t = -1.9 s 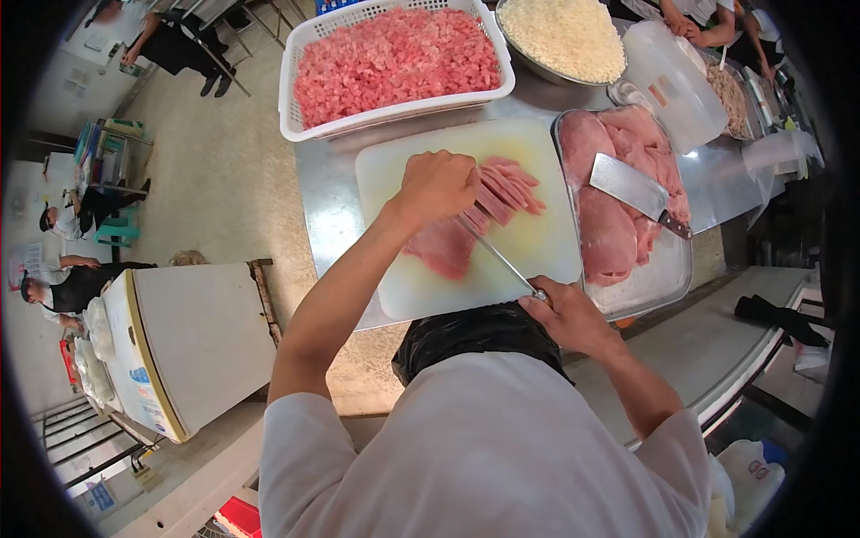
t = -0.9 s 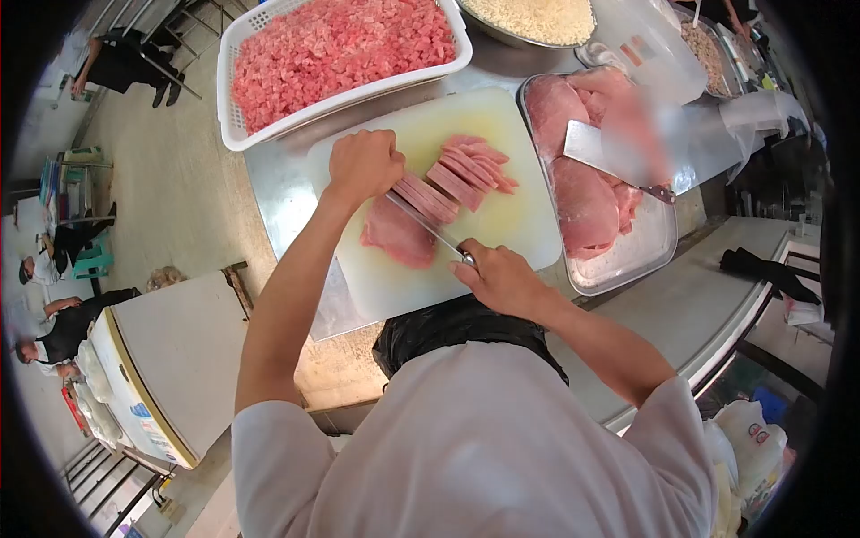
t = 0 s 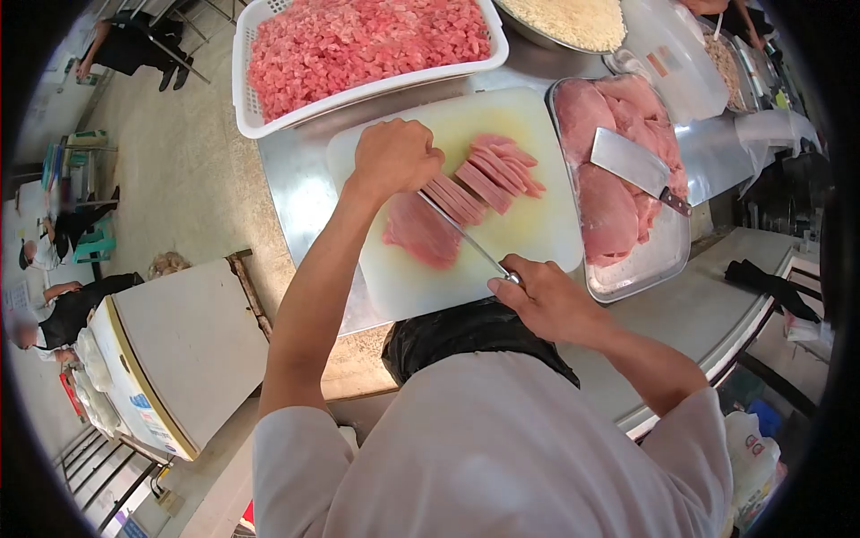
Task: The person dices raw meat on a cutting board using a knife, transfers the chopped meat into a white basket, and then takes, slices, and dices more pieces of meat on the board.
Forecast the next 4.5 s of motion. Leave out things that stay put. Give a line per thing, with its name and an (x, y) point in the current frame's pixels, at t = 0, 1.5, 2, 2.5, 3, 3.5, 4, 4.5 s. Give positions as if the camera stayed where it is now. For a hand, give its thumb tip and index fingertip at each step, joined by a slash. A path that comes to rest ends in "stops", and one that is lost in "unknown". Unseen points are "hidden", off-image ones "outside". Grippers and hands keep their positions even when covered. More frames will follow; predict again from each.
long kitchen knife with wooden handle: (473, 243) (515, 262) (570, 203) (567, 195) (560, 193) (553, 193) (556, 183) (563, 179)
flat slab of raw meat: (421, 230) (335, 156) (349, 170) stops
rectangular stack of meat slices: (456, 200) (456, 200) (467, 197) (466, 194) (379, 232) (391, 255) (396, 249) (396, 249)
short block of meat slices: (484, 187) (484, 187) (484, 187) (484, 187) (484, 187) (484, 187) (482, 176) (397, 175)
left hand: (430, 157)/(416, 161) (368, 164)/(347, 127) (462, 198)/(438, 159) (465, 201)/(443, 157) (402, 250)/(392, 211) (434, 221)/(421, 188) (503, 187)/(461, 142) (422, 173)/(398, 142)
right hand: (493, 283)/(504, 273) (565, 311)/(565, 312) (589, 263)/(581, 268) (589, 256)/(580, 256) (579, 255)/(574, 249) (571, 255)/(573, 245) (577, 247)/(572, 239) (588, 240)/(577, 230)

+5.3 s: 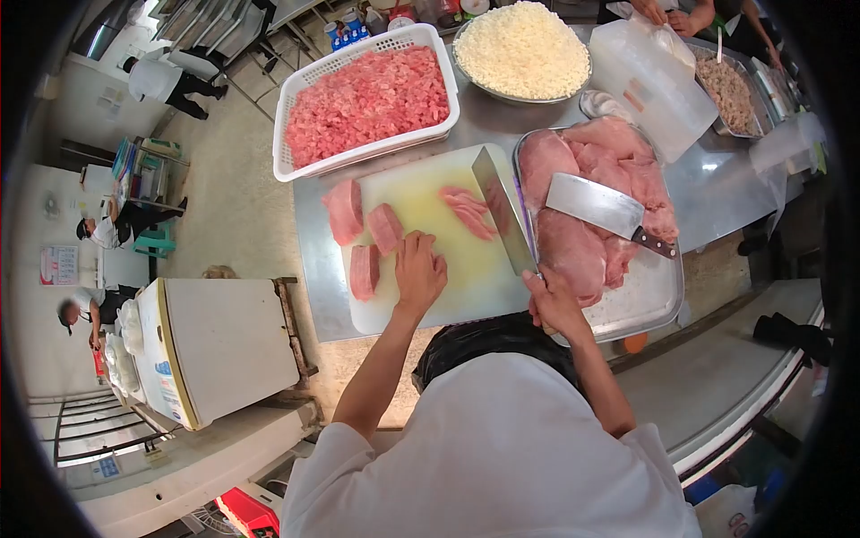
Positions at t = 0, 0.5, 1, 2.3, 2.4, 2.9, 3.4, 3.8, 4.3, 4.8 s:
long kitchen knife with wooden handle: (505, 219) (504, 218) (509, 216) (508, 216) (508, 216) (506, 212) (508, 214) (506, 216) (469, 240) (468, 246)
short block of meat slices: (386, 227) (365, 208) stops
small tapered bunch of meat slices: (421, 256) (430, 270) (430, 270) (399, 271) (389, 272) stops
bunch of thin meat strips: (468, 211) (468, 211) (475, 214) (478, 232) (478, 232) (485, 236) (486, 241) (480, 245) (449, 243) (449, 252)
left hand: (437, 260)/(433, 239) (385, 195)/(377, 187) (456, 223)/(465, 182) (423, 271)/(423, 258) (418, 270)/(415, 248) (480, 250)/(479, 213) (475, 255)/(480, 229) (467, 249)/(480, 229) (441, 254)/(438, 234) (444, 245)/(445, 239)
right hand: (524, 272)/(529, 268) (522, 272)/(526, 271) (524, 273)/(529, 269) (522, 270)/(525, 272) (523, 268)/(524, 276) (519, 270)/(523, 272) (521, 271)/(525, 268) (521, 270)/(523, 275) (493, 290)/(502, 298) (498, 299)/(510, 308)

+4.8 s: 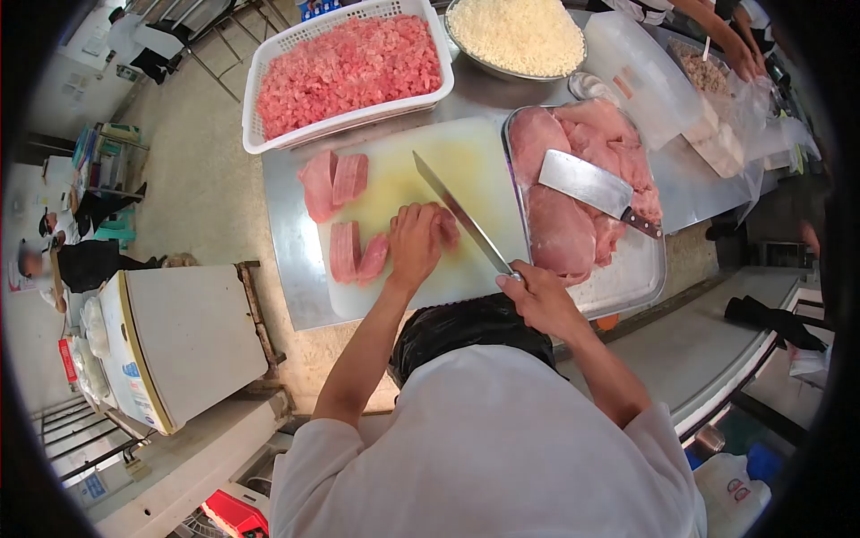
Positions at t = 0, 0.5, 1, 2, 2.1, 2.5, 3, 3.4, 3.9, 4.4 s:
long kitchen knife with wooden handle: (466, 221) (461, 219) (440, 209) (431, 201) (417, 183) (454, 235) (442, 218) (434, 197) (440, 229) (469, 196)
bunch of thin meat strips: (442, 227) (441, 227) (439, 228) (436, 225) (434, 223) (438, 225) (438, 221) (431, 217) (439, 210) (449, 207)
left hand: (436, 220)/(437, 214) (436, 220)/(438, 210) (430, 219)/(432, 216) (430, 226)/(433, 219) (429, 225)/(432, 216) (425, 227)/(428, 220) (426, 224)/(429, 218) (416, 222)/(418, 216) (414, 220)/(416, 210) (399, 161)/(389, 154)
right hand: (501, 277)/(510, 286) (498, 272)/(512, 284) (465, 251)/(477, 261) (451, 251)/(459, 241) (438, 228)/(446, 220) (479, 288)/(491, 293) (466, 268)/(473, 279) (461, 242)/(468, 257) (467, 277)/(474, 279) (492, 254)/(494, 253)

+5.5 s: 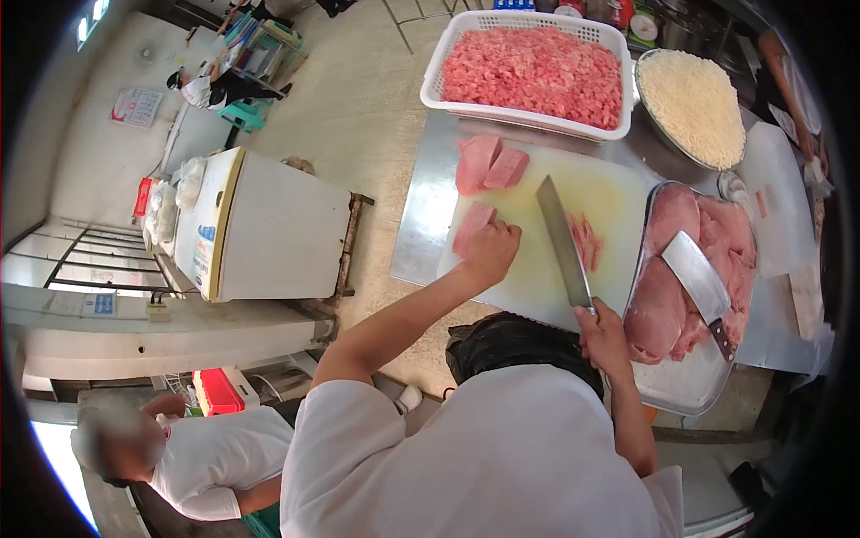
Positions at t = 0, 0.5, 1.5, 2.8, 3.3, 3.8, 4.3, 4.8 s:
long kitchen knife with wooden handle: (567, 253) (576, 253) (569, 242) (572, 222) (590, 233) (640, 257) (603, 243) (584, 211)
small tapered bunch of meat slices: (500, 242) (506, 258) (561, 251) (562, 237) hidden hidden hidden hidden
bunch of thin meat strips: (583, 242) (583, 242) (583, 242) (583, 242) (574, 228) (572, 245) (570, 247) (565, 242)
left hand: (497, 254)/(503, 233) (503, 258)/(509, 241) (546, 244)/(555, 233) (547, 243)/(547, 232) (584, 220)/(586, 185) (576, 257)/(584, 225) (577, 251)/(579, 223) (581, 246)/(577, 231)
right hand: (578, 309)/(578, 316) (586, 315)/(585, 308) (579, 297)/(584, 297) (577, 282)/(582, 294) (549, 278)/(546, 283) (616, 298)/(621, 295) (607, 296)/(604, 310) (594, 271)/(594, 286)

